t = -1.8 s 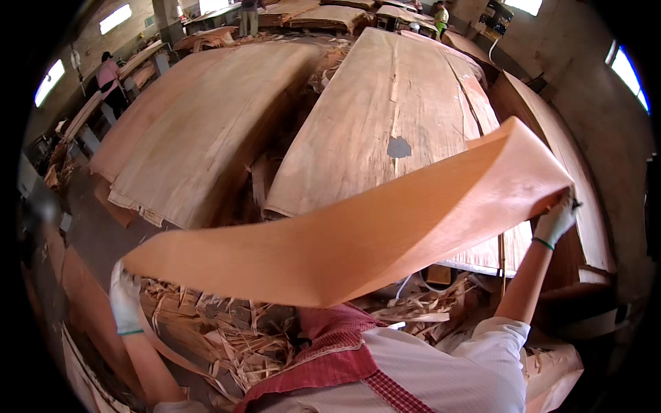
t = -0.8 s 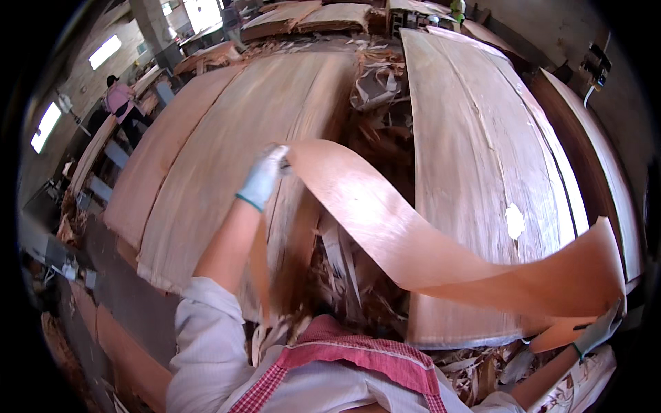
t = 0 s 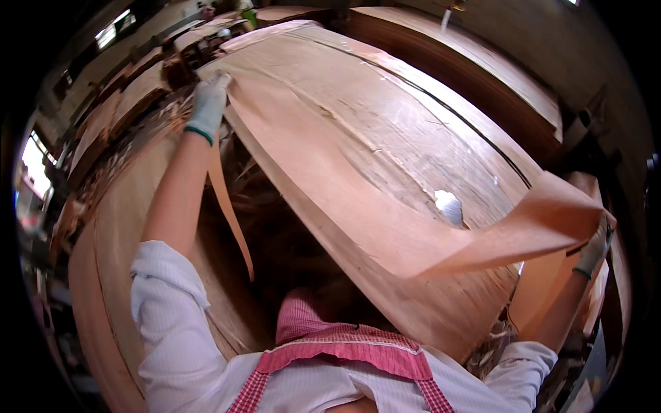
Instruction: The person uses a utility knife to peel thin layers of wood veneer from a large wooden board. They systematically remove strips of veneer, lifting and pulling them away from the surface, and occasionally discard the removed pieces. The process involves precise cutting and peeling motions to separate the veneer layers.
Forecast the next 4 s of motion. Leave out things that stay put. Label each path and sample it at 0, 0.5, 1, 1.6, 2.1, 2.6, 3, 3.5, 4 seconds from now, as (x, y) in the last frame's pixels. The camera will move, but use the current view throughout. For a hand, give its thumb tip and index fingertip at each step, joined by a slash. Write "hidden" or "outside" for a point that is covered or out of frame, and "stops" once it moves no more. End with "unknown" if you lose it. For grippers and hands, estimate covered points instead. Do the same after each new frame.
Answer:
large pinkish veneer sheet: (413, 246) (396, 129) (386, 181) (378, 146) (371, 145) (376, 83) (383, 153) (376, 160) (383, 175)
black utility knife: (576, 250) (537, 228) (369, 234) (447, 166) (449, 179) (507, 131) (408, 182) (359, 208) (414, 305)
left hand: (228, 75)/(231, 75) (266, 12)/(266, 19) (272, 16)/(275, 21) (295, 71)/(296, 79) (302, 83)/(303, 84) (321, 49)/(320, 51) (295, 59)/(290, 62) (297, 85)/(300, 87) (300, 88)/(299, 91)
right hand: (605, 215)/(602, 211) (578, 206)/(569, 212) (388, 216)/(382, 218) (446, 166)/(448, 162) (451, 184)/(452, 180) (505, 134)/(507, 126) (405, 184)/(411, 176) (353, 211)/(361, 208) (407, 295)/(405, 302)

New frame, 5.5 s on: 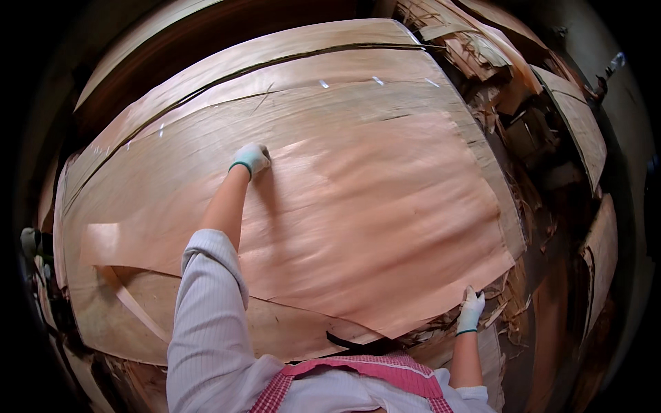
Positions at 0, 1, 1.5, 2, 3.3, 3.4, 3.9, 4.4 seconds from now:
large pinkish veneer sheet: (336, 222) (347, 225) (343, 232) (362, 211) (356, 188) (357, 185) stops
black utility knife: (476, 294) (483, 298) (484, 296) (500, 281) (486, 261) (486, 263) (486, 270) (467, 244)
left hand: (269, 165)/(267, 160) (291, 149)/(290, 146) (292, 146)/(290, 146) (313, 122)/(309, 121) (313, 236)/(300, 218) (313, 235)/(302, 216) (317, 232)/(305, 215) (318, 215)/(303, 203)
right hand: (469, 287)/(472, 288) (478, 288)/(483, 288) (478, 286)/(485, 283) (495, 272)/(498, 271) (479, 259)/(479, 262) (478, 260)/(478, 264) (480, 262)/(480, 263) (462, 224)/(459, 224)

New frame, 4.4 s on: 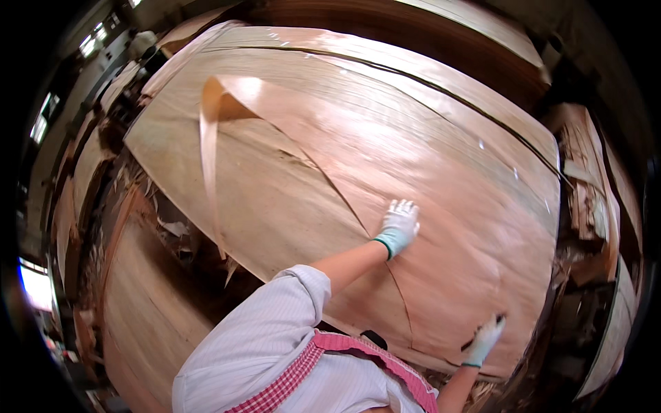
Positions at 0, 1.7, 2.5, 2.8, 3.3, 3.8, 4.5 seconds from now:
large pinkish veneer sheet: (434, 232) (402, 253) stops
black utility knife: (483, 331) (324, 157) (438, 256) (492, 299) (517, 266) (477, 252) (282, 93)
left hand: (415, 224)/(411, 208) (306, 127)/(309, 118) (411, 203)/(414, 191) (440, 229)/(447, 217) (439, 227)/(440, 216) (336, 138)/(327, 125) (257, 103)/(247, 91)
right hand: (492, 314)/(490, 313) (328, 163)/(336, 164) (445, 263)/(447, 264) (496, 305)/(497, 306) (518, 273)/(522, 268) (477, 255)/(479, 254) (285, 94)/(292, 96)

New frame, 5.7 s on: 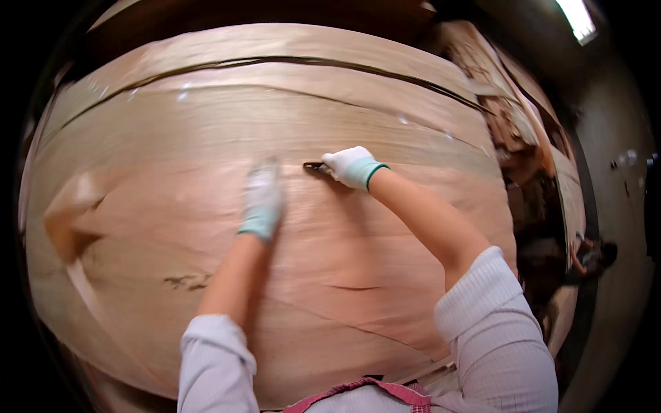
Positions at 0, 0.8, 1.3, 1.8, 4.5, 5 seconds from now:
black utility knife: (315, 166) (495, 183) (399, 209) (405, 208) (495, 347) (458, 343)
wedge-shaped veneer offcut: hidden hidden hidden hidden (496, 375) (435, 365)
left hand: (270, 175)/(263, 158) (338, 179)/(332, 162) (344, 176)/(335, 160) (201, 175)/(181, 169) unknown
right hand: (333, 171)/(338, 169) (500, 186)/(498, 183) (408, 214)/(414, 211) (412, 218)/(414, 206) (494, 353)/(492, 346) (429, 371)/(426, 338)

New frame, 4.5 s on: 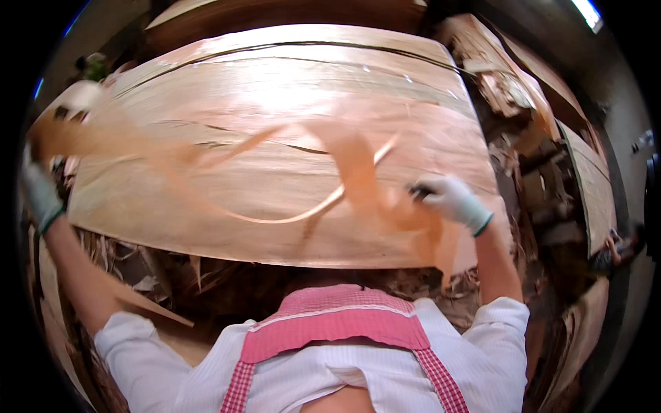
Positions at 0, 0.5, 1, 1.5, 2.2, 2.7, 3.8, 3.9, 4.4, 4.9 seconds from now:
black utility knife: (419, 191) (315, 99) (230, 77) (243, 74) (307, 28) (283, 138) (245, 179) (266, 190) hidden hidden
long tapered veneer strip: (176, 155) (85, 124) (161, 127) (140, 81) (177, 43) (184, 128) (187, 133) (189, 130) (182, 129) (193, 131)
wedge-shaped veneer offcut: (434, 237) (371, 226) (371, 226) (371, 226) (371, 226) (371, 226) hidden hidden hidden hidden
right hand: (420, 199)/(417, 193) (294, 111)/(301, 103) (218, 110)/(230, 102) (231, 91)/(247, 91) (300, 36)/(304, 33) (284, 143)/(289, 140) (246, 178)/(244, 172) (271, 191)/(272, 185) (336, 195)/(339, 193) (313, 123)/(317, 124)

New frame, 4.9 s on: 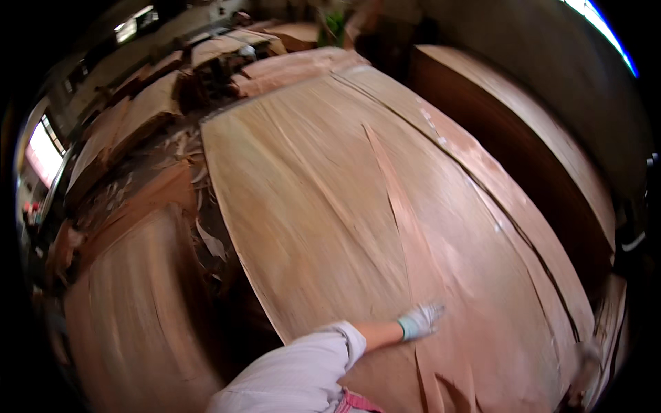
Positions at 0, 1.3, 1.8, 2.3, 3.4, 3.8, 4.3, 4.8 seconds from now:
black utility knife: hidden (444, 330) (432, 275) (401, 237) (459, 326) (404, 239) (441, 317) (473, 368)
long tapered veneer strip: (426, 291) (397, 251) (407, 256) (421, 272) stops
left hand: (435, 329)/(442, 308) (402, 234)/(407, 224) (402, 229)/(405, 224) (399, 234)/(407, 223) (403, 235)/(405, 221) (401, 243)/(410, 221) (430, 299)/(437, 285) (431, 288)/(437, 271)
right hand: (505, 405)/(504, 400) (438, 340)/(440, 330) (430, 285)/(435, 271) (401, 242)/(404, 249) (457, 328)/(460, 330) (409, 238)/(411, 239) (445, 324)/(450, 326) (468, 373)/(476, 370)

